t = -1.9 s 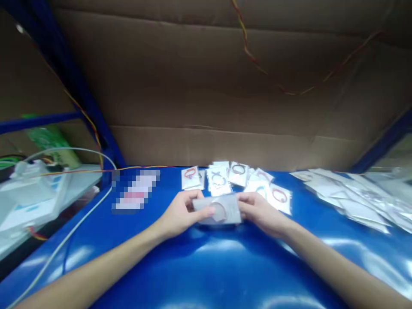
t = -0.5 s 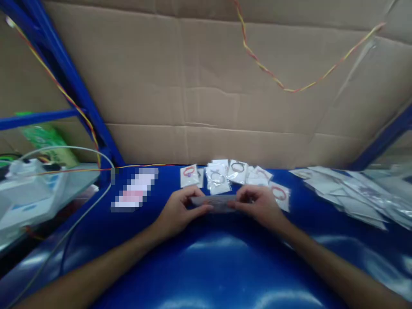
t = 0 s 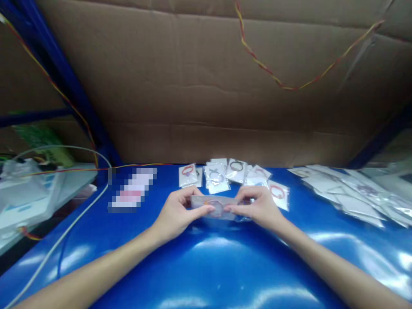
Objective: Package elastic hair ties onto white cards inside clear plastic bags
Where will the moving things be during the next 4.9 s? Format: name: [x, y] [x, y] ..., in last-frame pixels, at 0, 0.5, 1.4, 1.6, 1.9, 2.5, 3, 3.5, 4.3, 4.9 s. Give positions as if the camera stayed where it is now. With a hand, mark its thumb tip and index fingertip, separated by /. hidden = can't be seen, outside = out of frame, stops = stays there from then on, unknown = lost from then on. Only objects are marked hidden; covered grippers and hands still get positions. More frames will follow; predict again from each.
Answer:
pink hair tie: [216, 208] [214, 203] [223, 205] [223, 202] [223, 198] [207, 204] [203, 201] [205, 202] [208, 204] [208, 204]
white card: [216, 207] [223, 205] [219, 226] [220, 225] [220, 225] [220, 225] [229, 215] [230, 214] stops
clear plastic bag: [216, 208] [194, 207] [193, 178] [194, 178] [189, 171] [218, 196] [242, 187] [212, 226] [180, 210] [187, 212]
left hand: [213, 208]/[202, 207] [205, 195]/[192, 197] [191, 176]/[190, 176] [188, 172]/[186, 172] [184, 168]/[181, 169] [216, 216]/[219, 208] [235, 266]/[232, 228] [196, 192]/[216, 200] [170, 195]/[186, 205] [183, 206]/[191, 209]
right hand: [225, 208]/[235, 210] [229, 202]/[246, 208] [222, 213]/[219, 188] [220, 217]/[216, 211] [226, 207]/[217, 210] [230, 188]/[231, 185] [240, 181]/[243, 182] [231, 206]/[234, 197] [226, 219]/[225, 214] [223, 203]/[221, 189]

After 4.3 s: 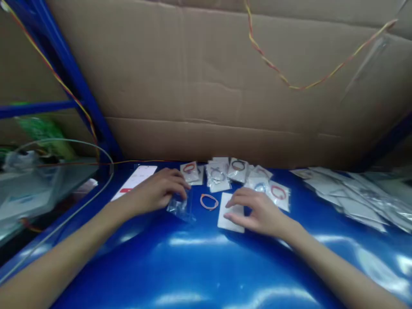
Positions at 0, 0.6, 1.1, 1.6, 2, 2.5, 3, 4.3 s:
clear plastic bag: [182, 207] [187, 209] [167, 211] stops
gray hair tie with flower charm: [218, 176] [218, 176] [218, 176] [218, 192] [217, 198] [217, 204] [223, 194] [221, 195]
white card: [218, 179] [218, 179] [218, 179] [216, 192] [216, 199] [217, 207] [223, 196] [219, 194]
clear plastic bag: [218, 179] [218, 179] [218, 179] [216, 192] [216, 199] [217, 207] [223, 196] [219, 195]
left hand: [172, 192]/[187, 203] [185, 203]/[193, 206] [192, 190]/[179, 205] [209, 198]/[207, 179] [215, 205]/[215, 193] [205, 199]/[209, 199] [205, 186]/[207, 189] [208, 199]/[192, 201]
right hand: [227, 218]/[226, 213] [224, 202]/[222, 188] [227, 192]/[222, 189] [235, 185]/[237, 179] [225, 203]/[221, 197] [229, 204]/[227, 201] [238, 194]/[237, 195] [235, 196]/[236, 198]

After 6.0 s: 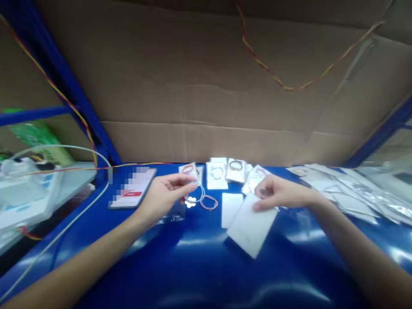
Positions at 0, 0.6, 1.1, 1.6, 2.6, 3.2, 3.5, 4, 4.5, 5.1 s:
gray hair tie with flower charm: [195, 196] [173, 190] [207, 211] stops
white card: [252, 224] [234, 222] stops
clear plastic bag: [265, 204] [262, 204] [207, 219] [176, 163] [167, 204] stops
pale green hair tie with charm: [217, 173] [217, 173] [217, 173] [217, 173] [217, 173] [217, 173] [217, 173] [206, 193] [209, 203] [207, 199]
white card: [217, 176] [217, 176] [217, 176] [217, 176] [217, 176] [215, 178] [216, 174] [205, 187] [207, 197] [201, 196]
clear plastic bag: [217, 176] [217, 176] [217, 176] [217, 176] [217, 176] [215, 178] [216, 174] [204, 187] [207, 198] [206, 196]
left hand: [199, 186]/[195, 182] [184, 183]/[183, 183] [198, 185]/[206, 195] [176, 174]/[173, 172] [172, 176]/[163, 173] [187, 183]/[187, 181] [187, 181]/[188, 180] [202, 191]/[204, 188] [203, 193]/[199, 191] [203, 195]/[184, 192]
right hand: [252, 209]/[272, 203] [240, 174]/[232, 180] [220, 196]/[215, 181] [238, 175]/[237, 169] [221, 189]/[215, 178] [214, 189]/[208, 168] [214, 186]/[210, 158] [208, 182]/[214, 177] [230, 188]/[223, 188] [230, 180]/[231, 186]

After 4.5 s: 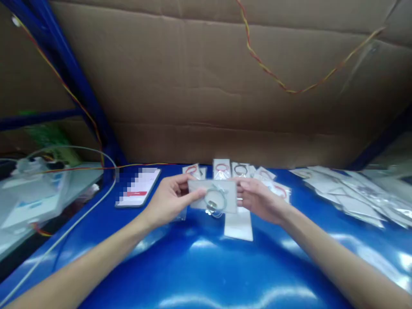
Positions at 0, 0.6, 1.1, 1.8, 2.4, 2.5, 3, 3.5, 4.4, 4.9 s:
pale green hair tie with charm: [214, 202] [212, 198] [211, 198] [218, 200] [220, 198] [210, 210] [201, 212] stops
white card: [212, 196] [208, 195] [208, 195] [217, 196] [221, 190] [216, 196] [238, 218] stops
clear plastic bag: [212, 196] [212, 194] [214, 194] [216, 197] [186, 156] [190, 156] [200, 165] [189, 168] [174, 179] [174, 176]
left hand: [208, 192]/[204, 190] [208, 194]/[190, 191] [207, 194]/[191, 192] [209, 196]/[203, 197] [176, 159]/[168, 163] [178, 161]/[171, 165] [190, 170]/[184, 173] [172, 170]/[170, 168] [167, 181]/[161, 190] [170, 172]/[166, 182]
right hand: [235, 187]/[227, 188] [235, 180]/[235, 185] [226, 196]/[231, 197] [226, 197]/[244, 205] [232, 193]/[237, 196] [227, 196]/[233, 202] [238, 203]/[238, 200] [238, 188]/[241, 190] [201, 185]/[194, 171] [207, 169]/[201, 168]

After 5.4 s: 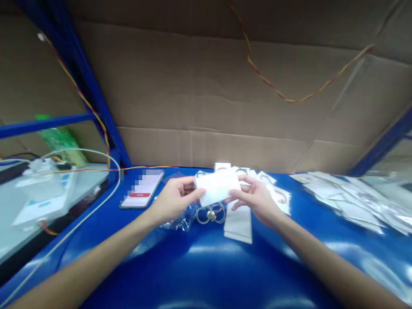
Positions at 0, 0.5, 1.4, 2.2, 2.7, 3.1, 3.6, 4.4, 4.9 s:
white card: [218, 186] [227, 197] [232, 183] [226, 187] [224, 187] [226, 185] [221, 184] [179, 152] [208, 172]
clear plastic bag: [218, 186] [226, 197] [230, 185] [225, 188] [222, 189] [224, 186] [219, 185] [169, 255] [161, 258]
left hand: [206, 189]/[207, 185] [207, 199]/[211, 197] [205, 192]/[206, 197] [204, 186]/[201, 205] [208, 188]/[214, 185] [209, 188]/[210, 200] [207, 188]/[205, 191] [173, 158]/[171, 161] [197, 175]/[193, 179]
right hand: [229, 187]/[227, 181] [231, 191]/[230, 198] [236, 188]/[235, 183] [236, 191]/[230, 185] [231, 193]/[227, 190] [238, 183]/[230, 187] [240, 181]/[231, 186] [199, 265]/[181, 255] [223, 208]/[224, 191]

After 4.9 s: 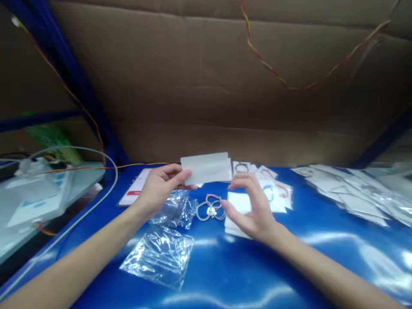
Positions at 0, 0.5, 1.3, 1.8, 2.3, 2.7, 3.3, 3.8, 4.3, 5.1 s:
clear plastic bag: hidden hidden hidden hidden [186, 175] [185, 172] [171, 206] hidden hidden hidden
red hair tie: [192, 186] [199, 186] [211, 209] [211, 209] [211, 209] [211, 209] [211, 209] [211, 209] hidden hidden
white card: [205, 168] [252, 172] [239, 216] stops
packaged black hair tie: [202, 172] [202, 172] [202, 172] [197, 174] [202, 174] [222, 160] [220, 192] [217, 192] [217, 199] [224, 196]
left hand: [194, 172]/[190, 176] [203, 183]/[203, 184] [198, 194]/[202, 191] [189, 179]/[190, 177] [189, 183]/[186, 160] [176, 170]/[180, 170] [186, 173]/[191, 161] [206, 191]/[204, 174] [201, 194]/[210, 185] [199, 196]/[206, 193]
right hand: [222, 206]/[223, 188] [254, 179]/[247, 173] [220, 189]/[215, 181] [200, 184]/[194, 178] [209, 177]/[197, 175] [227, 167]/[215, 163] [237, 199]/[216, 198] [225, 198]/[225, 172] [224, 200]/[221, 187] [230, 188]/[228, 193]

